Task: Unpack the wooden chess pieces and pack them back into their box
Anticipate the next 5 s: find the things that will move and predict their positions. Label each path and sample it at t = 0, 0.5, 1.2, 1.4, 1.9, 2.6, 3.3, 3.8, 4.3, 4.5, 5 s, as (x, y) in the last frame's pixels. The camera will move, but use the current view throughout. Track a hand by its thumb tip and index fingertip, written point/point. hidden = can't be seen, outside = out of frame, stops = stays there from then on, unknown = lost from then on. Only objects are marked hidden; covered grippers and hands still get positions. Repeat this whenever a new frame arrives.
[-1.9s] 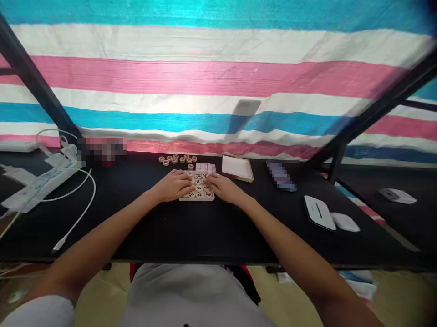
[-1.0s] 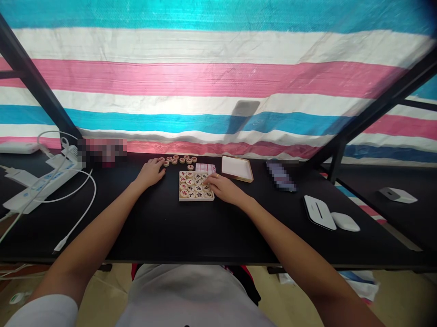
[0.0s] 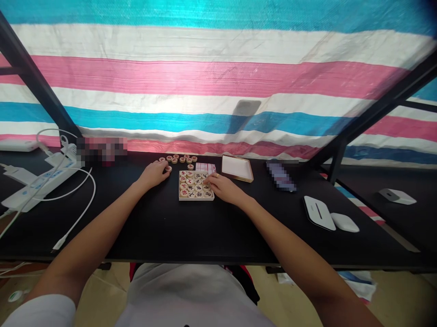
round wooden chess piece: (169, 168) (169, 167) (173, 168) (183, 179) (188, 193) (186, 193) stops
round wooden chess piece: (162, 159) (162, 159) (162, 159) (162, 159) (162, 159) (162, 159) (162, 160) (162, 161) (164, 166) (175, 167) (193, 190)
left hand: (170, 171)/(167, 171) (170, 172)/(168, 170) (175, 171)/(175, 169) (189, 182)/(190, 177) (198, 194)/(197, 196) (195, 189)/(191, 193) (172, 170)/(174, 168) (166, 169)/(166, 161) (166, 168)/(165, 167) (179, 169)/(178, 170) (199, 191)/(198, 192)

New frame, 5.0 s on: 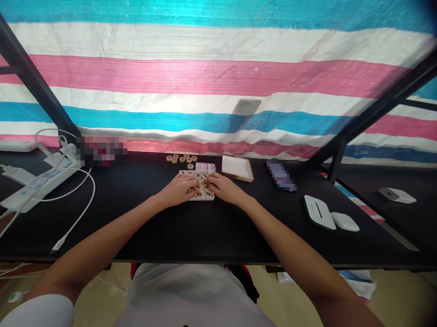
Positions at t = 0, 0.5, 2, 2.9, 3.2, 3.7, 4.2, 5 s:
round wooden chess piece: (174, 161) (174, 161) (174, 161) (173, 163) (171, 168) (182, 178) (201, 193) (200, 193)
left hand: (199, 191)/(198, 191) (197, 189)/(198, 189) (171, 169)/(172, 164) (175, 170)/(176, 165) (172, 171)/(172, 169) (188, 180)/(186, 179) (202, 195)/(203, 197) (194, 181)/(198, 177)

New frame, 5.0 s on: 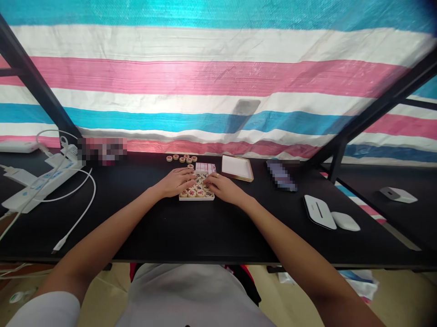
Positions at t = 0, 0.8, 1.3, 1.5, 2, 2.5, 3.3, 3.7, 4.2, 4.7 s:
round wooden chess piece: (169, 158) (169, 158) (169, 158) (169, 158) (169, 158) (169, 158) (169, 160) (168, 167) (179, 169) (199, 186)
left hand: (194, 181)/(198, 178) (193, 182)/(194, 177) (190, 180)/(192, 176) (189, 178)/(190, 174) (174, 172)/(174, 166) (171, 168)/(169, 162) (176, 168)/(174, 160) (169, 169)/(171, 167) (183, 172)/(183, 171) (201, 188)/(202, 189)

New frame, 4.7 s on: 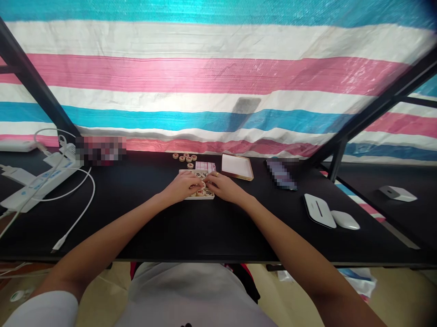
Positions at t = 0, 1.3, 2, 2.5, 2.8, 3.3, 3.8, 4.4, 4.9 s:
round wooden chess piece: (175, 155) (175, 155) (175, 157) (177, 169) (184, 178) (184, 173) hidden hidden hidden
left hand: (201, 187)/(202, 189) (176, 170)/(178, 168) (174, 161)/(176, 159) (180, 174)/(178, 174) (187, 183)/(187, 182) (181, 182)/(186, 179) (186, 184)/(188, 182) (185, 187)/(189, 184) (187, 188)/(189, 186)

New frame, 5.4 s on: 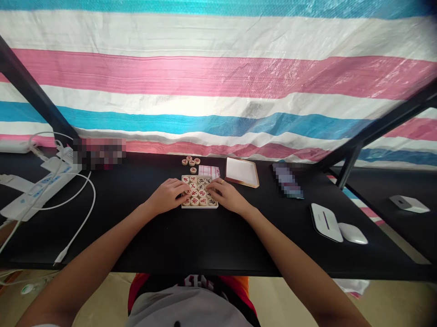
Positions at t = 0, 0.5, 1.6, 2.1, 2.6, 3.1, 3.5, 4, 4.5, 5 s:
left hand: (190, 195)/(190, 192) (190, 194)/(191, 191) (203, 195)/(202, 195) (202, 193)/(204, 190) (202, 196)/(204, 192) (199, 194)/(201, 189) (181, 178)/(181, 175) (186, 182)/(186, 174) (186, 183)/(186, 175) unknown
right hand: (210, 192)/(205, 190) (211, 191)/(205, 190) (210, 189)/(205, 188) (208, 193)/(205, 190) (207, 195)/(204, 189) (208, 193)/(202, 185) (208, 193)/(202, 184) (208, 198)/(201, 185) stops

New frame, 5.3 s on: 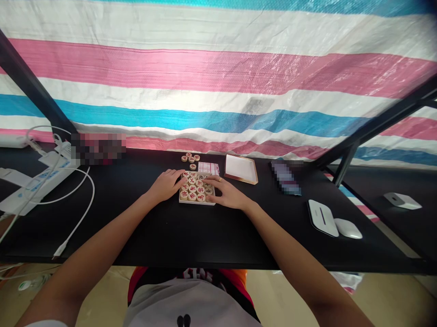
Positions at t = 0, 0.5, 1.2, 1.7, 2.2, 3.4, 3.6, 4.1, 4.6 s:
round wooden chess piece: (193, 166) (193, 166) (193, 166) (193, 166) (192, 167) (184, 165) (179, 164) (193, 170) (201, 180)
left hand: (186, 179)/(186, 172) (186, 179)/(186, 171) (186, 179)/(186, 171) (186, 179)/(186, 172) (195, 165)/(197, 167) (188, 166)/(185, 169) (182, 167)/(180, 169) (200, 173)/(197, 173) (202, 179)/(202, 180)
right hand: (206, 198)/(200, 181) (207, 193)/(200, 182) (207, 189)/(201, 183) stops

